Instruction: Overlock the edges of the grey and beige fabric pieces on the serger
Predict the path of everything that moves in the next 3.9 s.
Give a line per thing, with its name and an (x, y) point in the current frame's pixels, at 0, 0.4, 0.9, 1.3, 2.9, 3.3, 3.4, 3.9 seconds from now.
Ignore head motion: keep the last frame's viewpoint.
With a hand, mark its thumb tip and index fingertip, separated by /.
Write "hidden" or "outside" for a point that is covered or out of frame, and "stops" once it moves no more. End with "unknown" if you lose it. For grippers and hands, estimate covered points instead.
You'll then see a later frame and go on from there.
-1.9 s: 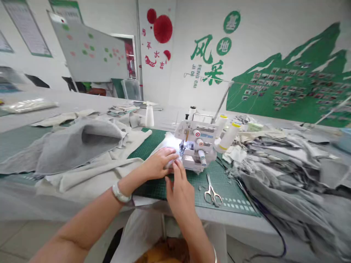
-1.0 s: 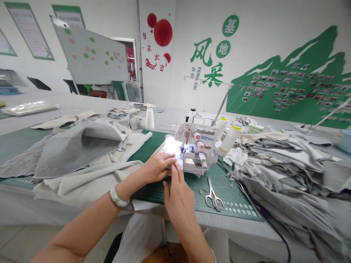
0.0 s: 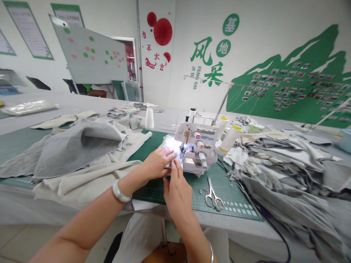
beige fabric piece: (107, 179) (108, 179) (109, 179) (109, 180) (146, 175) stops
right hand: (170, 178)/(172, 161) (170, 178)/(172, 160) (170, 178)/(173, 157) (171, 176)/(172, 154) (172, 176)/(170, 159) stops

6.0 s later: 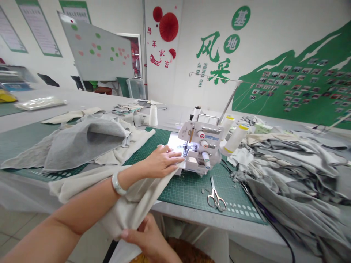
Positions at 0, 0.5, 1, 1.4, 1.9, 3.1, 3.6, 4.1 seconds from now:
beige fabric piece: (133, 201) (163, 204) (160, 199) (160, 198) (160, 196) (161, 187) (160, 189) (161, 198)
left hand: (178, 167)/(186, 161) (181, 167)/(185, 158) (180, 167)/(186, 160) (179, 168)/(184, 161) (178, 172)/(183, 157) (194, 119)/(191, 123) (189, 123)/(188, 126) (179, 159)/(184, 159)

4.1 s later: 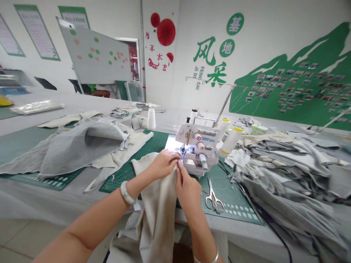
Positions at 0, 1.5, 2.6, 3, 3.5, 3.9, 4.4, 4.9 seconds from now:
left hand: (177, 161)/(181, 162) (178, 162)/(182, 161) (178, 167)/(184, 164) stops
right hand: (179, 172)/(178, 162) (176, 186)/(176, 174) (176, 187)/(173, 180) stops

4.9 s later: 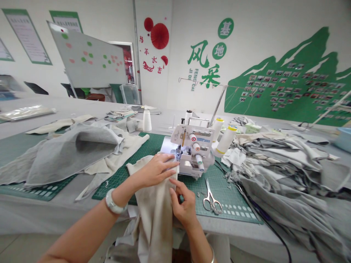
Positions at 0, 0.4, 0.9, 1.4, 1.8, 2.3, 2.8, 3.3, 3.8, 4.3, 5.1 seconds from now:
beige fabric piece: (155, 205) (155, 205) (156, 204) (156, 204) (155, 202) (153, 204) (153, 212) (152, 204) (155, 200) (153, 202) (155, 198)
left hand: (175, 172)/(180, 165) (173, 175)/(177, 164) (173, 170)/(176, 161) (173, 167)/(177, 160) (173, 164)/(176, 157) (170, 165)/(177, 159) (172, 172)/(177, 166) (170, 167)/(177, 162) (172, 165)/(177, 158) (172, 163)/(175, 158) (172, 162)/(177, 155)
right hand: (172, 190)/(169, 182) (173, 189)/(170, 179) (172, 189)/(168, 182) (173, 189)/(168, 183) (173, 188)/(167, 183) (170, 189)/(166, 185) (167, 190)/(164, 188) (167, 191)/(163, 187) (167, 197)/(163, 190) (166, 203)/(161, 196) (167, 203)/(163, 197)

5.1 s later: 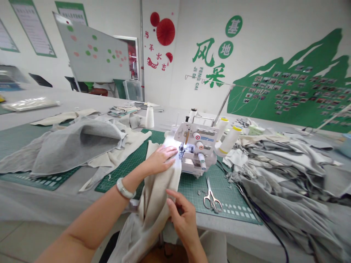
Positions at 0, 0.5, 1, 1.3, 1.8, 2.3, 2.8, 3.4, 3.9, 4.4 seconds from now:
beige fabric piece: (157, 193) (156, 198) (158, 190) (159, 187) (158, 192) (160, 187) (160, 188) (159, 189) (159, 185) (160, 190)
left hand: (175, 159)/(180, 153) (176, 165)/(179, 159) (174, 159)/(179, 152) (175, 158)/(180, 150) (175, 168)/(180, 162) (173, 161)/(180, 156) (174, 159)/(178, 157) (174, 165)/(179, 160) (174, 160)/(178, 155) (174, 169)/(180, 165)
right hand: (169, 199)/(165, 192) (169, 199)/(166, 191) (167, 199)/(165, 187) (172, 198)/(169, 187) (171, 198)/(168, 188) (172, 196)/(169, 187) (171, 194)/(171, 184) (172, 195)/(168, 186) (174, 195)/(167, 188) (173, 196)/(169, 191)

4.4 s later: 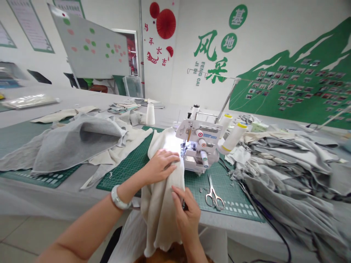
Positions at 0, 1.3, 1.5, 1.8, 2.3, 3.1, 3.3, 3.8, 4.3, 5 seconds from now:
beige fabric piece: (161, 188) (163, 185) (162, 182) (162, 182) (163, 182) (161, 182) (162, 180) (161, 185) (162, 178) (161, 179)
left hand: (176, 167)/(182, 163) (172, 160)/(180, 159) (173, 160)/(181, 158) (176, 160)/(179, 162) (172, 160)/(178, 159) (175, 161)/(180, 160) (174, 159)/(179, 158) (179, 166)/(182, 163) (168, 163)/(180, 159) (169, 160)/(180, 160)
right hand: (175, 194)/(170, 189) (180, 200)/(176, 192) (178, 201)/(175, 193) (179, 199)/(175, 192) (177, 195)/(174, 189) (175, 193)/(172, 186) (176, 193)/(173, 186) (177, 192)/(174, 184) (177, 190)/(177, 180) (178, 185)/(176, 176)

